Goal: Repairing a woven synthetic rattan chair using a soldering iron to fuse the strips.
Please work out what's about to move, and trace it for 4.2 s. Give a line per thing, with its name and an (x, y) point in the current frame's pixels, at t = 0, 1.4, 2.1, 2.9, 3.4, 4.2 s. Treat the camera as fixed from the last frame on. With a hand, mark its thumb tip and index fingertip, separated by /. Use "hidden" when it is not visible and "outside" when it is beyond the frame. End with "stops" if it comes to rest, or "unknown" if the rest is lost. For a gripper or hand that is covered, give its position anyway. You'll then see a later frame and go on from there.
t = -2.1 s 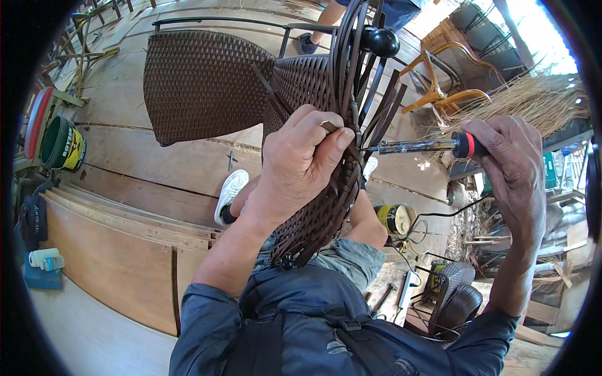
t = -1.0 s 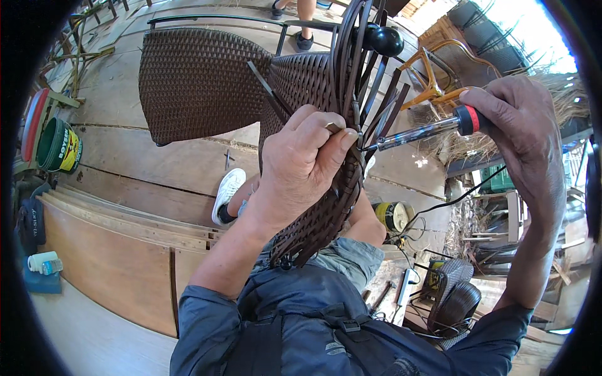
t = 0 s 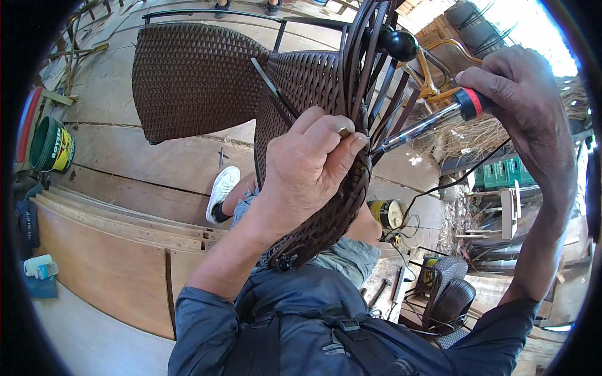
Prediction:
soldering iron with black and red handle: (446, 113) (443, 108) (445, 110) (444, 110) (449, 122) (431, 96)
right hand: (480, 99)/(461, 72) (475, 92)/(455, 64) (484, 96)/(464, 69) (488, 103)/(471, 76) (488, 111)/(468, 81) (392, 151)/(398, 126)

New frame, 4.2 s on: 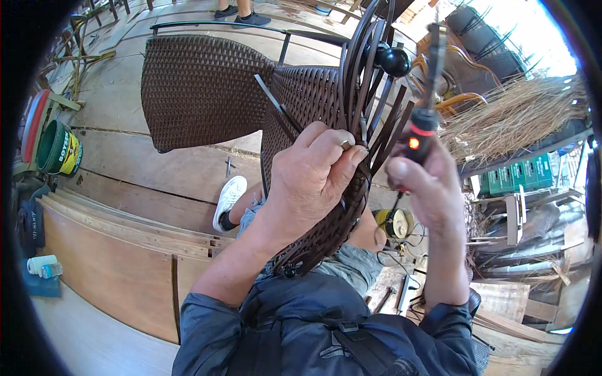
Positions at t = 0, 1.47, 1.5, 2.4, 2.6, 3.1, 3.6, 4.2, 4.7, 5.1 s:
soldering iron with black and red handle: (427, 105) (418, 104) (418, 104) (421, 170) (388, 189) (366, 209) (373, 211) (381, 209) (364, 196) (361, 212)
brown woven rattan chair: (301, 103) (306, 105) (307, 105) (318, 109) (325, 113) (329, 130) (370, 148) (355, 146) (349, 165) (352, 151)
left hand: (356, 152)/(349, 143) (353, 149)/(345, 145) (354, 148)/(345, 145) (336, 152)/(318, 143) (337, 153)/(319, 137) (315, 154)/(290, 128) (364, 121)/(376, 106) (356, 122)/(354, 96) (349, 150)/(351, 130) (346, 118)/(344, 114)
right hand: (390, 159)/(396, 135) (361, 155)/(397, 112) (360, 156)/(398, 113) (404, 200)/(403, 188) (384, 219)/(389, 203) (375, 239)/(377, 218) (384, 238)/(386, 220) (394, 238)/(394, 220) (368, 227)/(364, 210) (375, 240)/(377, 222)

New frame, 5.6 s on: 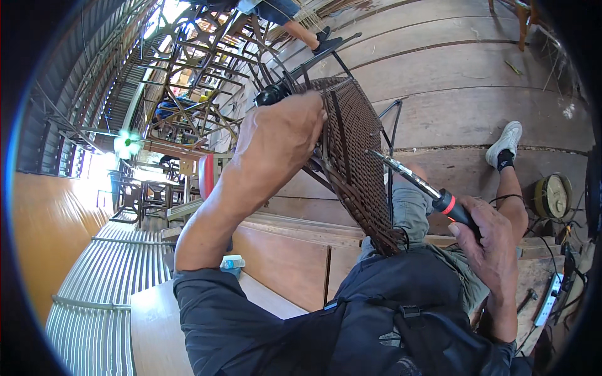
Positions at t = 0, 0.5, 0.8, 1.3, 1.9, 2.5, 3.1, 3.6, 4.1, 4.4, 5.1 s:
soldering iron with black and red handle: (431, 192) (428, 200) (414, 201) (406, 190) (402, 186) (404, 188) (406, 190) (405, 187) (404, 186) (402, 186) (401, 193)
brown woven rattan chair: (340, 143) (346, 146) (337, 147) (320, 139) (311, 134) (311, 134) (312, 135) (314, 135) (311, 137) stops
left hand: (322, 120)/(313, 119) (327, 113)/(322, 105) (321, 117)/(317, 114) (293, 162)/(298, 154) (299, 182)/(296, 175) (303, 180)/(298, 174) (311, 181)/(304, 175) (317, 178)/(308, 174) (320, 180)/(303, 177) (330, 178)/(309, 171) (326, 168)/(320, 165)
right hand: (453, 231)/(458, 203) (454, 236)/(462, 206) (445, 235)/(453, 207) (438, 224)/(445, 196) (434, 226)/(444, 197) (432, 225)/(441, 196) (430, 229)/(442, 199) (430, 230)/(443, 187) (432, 231)/(442, 180) (432, 235)/(441, 185) (425, 243)/(440, 197)

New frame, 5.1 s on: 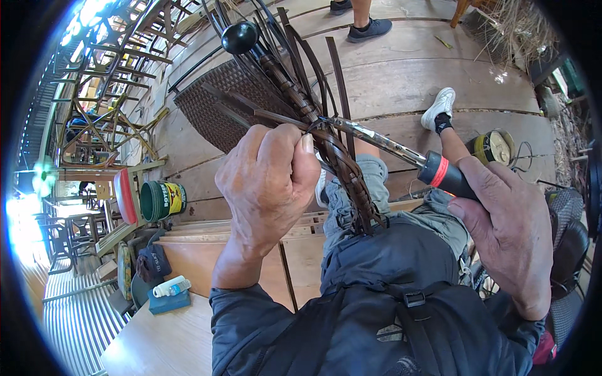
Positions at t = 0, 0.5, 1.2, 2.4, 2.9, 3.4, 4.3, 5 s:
soldering iron with black and red handle: (414, 159) (413, 162) (409, 165) (477, 127) (447, 159) (414, 149) (422, 146) (425, 145)
brown woven rattan chair: (284, 103) (284, 105) (288, 107) (310, 95) (309, 95) (299, 89) (297, 81) (295, 80)
left hand: (301, 144)/(298, 140) (302, 147)/(301, 141) (207, 125)/(197, 104) (288, 139)/(323, 122) (286, 135)/(312, 121) (296, 142)/(290, 94) (310, 144)/(292, 90) (314, 144)/(295, 91)
right hand: (456, 207)/(461, 157) (454, 215)/(457, 152) (452, 215)/(451, 142) (491, 171)/(495, 151) (471, 191)/(478, 168) (450, 180)/(461, 137) (463, 183)/(476, 135) (465, 180)/(478, 126)

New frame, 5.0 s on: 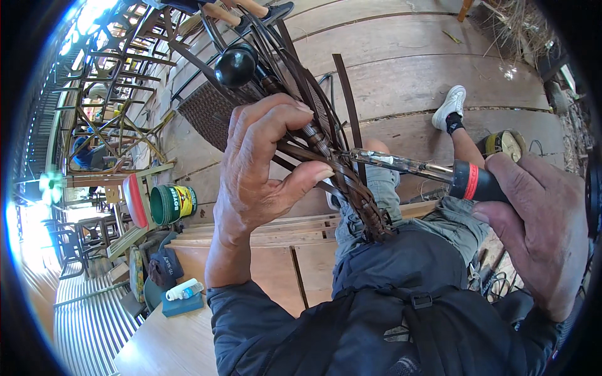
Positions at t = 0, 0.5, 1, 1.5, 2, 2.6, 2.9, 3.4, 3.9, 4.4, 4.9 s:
soldering iron with black and red handle: (440, 174) (437, 175) (439, 177) (480, 184) (484, 160) (456, 107) (450, 105) (449, 96) (449, 97) (452, 92) (461, 91)
brown woven rattan chair: (301, 102) (296, 102) (296, 98) (286, 97) (270, 121) (263, 114) (260, 114) (252, 105) (253, 105) (247, 103) (248, 107)
left hand: (324, 168)/(301, 116) (323, 171)/(301, 117) (326, 166)/(309, 115) (311, 169)/(323, 149) (317, 168)/(323, 139) (310, 152)/(300, 133) (315, 149)/(303, 134) (310, 146)/(301, 129) (294, 156)/(300, 129) (302, 145)/(297, 125) (297, 138)/(298, 114)
right hand: (478, 212)/(496, 156) (478, 212)/(496, 153) (495, 224)/(511, 168) (525, 226)/(534, 178) (535, 201)/(533, 150) (531, 111)/(496, 60) (523, 108)/(486, 61) (526, 91)/(486, 43) (522, 96)/(482, 44) (522, 90)/(477, 37) (527, 82)/(480, 35)

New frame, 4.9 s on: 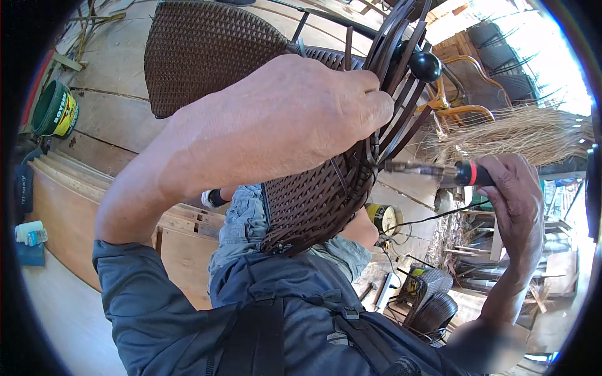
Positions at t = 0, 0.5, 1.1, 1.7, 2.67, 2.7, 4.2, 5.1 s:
soldering iron with black and red handle: (448, 172) (454, 166) (453, 161) (464, 162) (449, 165) (449, 165) (454, 158) (457, 154)
brown woven rattan chair: (318, 61) (312, 196) (305, 207) (306, 218) (318, 198) (318, 198) (314, 181) (320, 182)
left hand: (339, 124)/(365, 110) (338, 122)/(376, 109) (370, 126)/(380, 113) (396, 125)/(413, 109) (385, 117)/(402, 110) (386, 117)/(402, 110) (365, 122)/(380, 109) (355, 118)/(375, 109)
right hand: (485, 188)/(484, 159) (493, 181)/(488, 151) (490, 174)/(486, 145) (491, 174)/(485, 146) (485, 181)/(481, 154) (485, 181)/(481, 154) (496, 171)/(490, 142) (499, 165)/(493, 136)

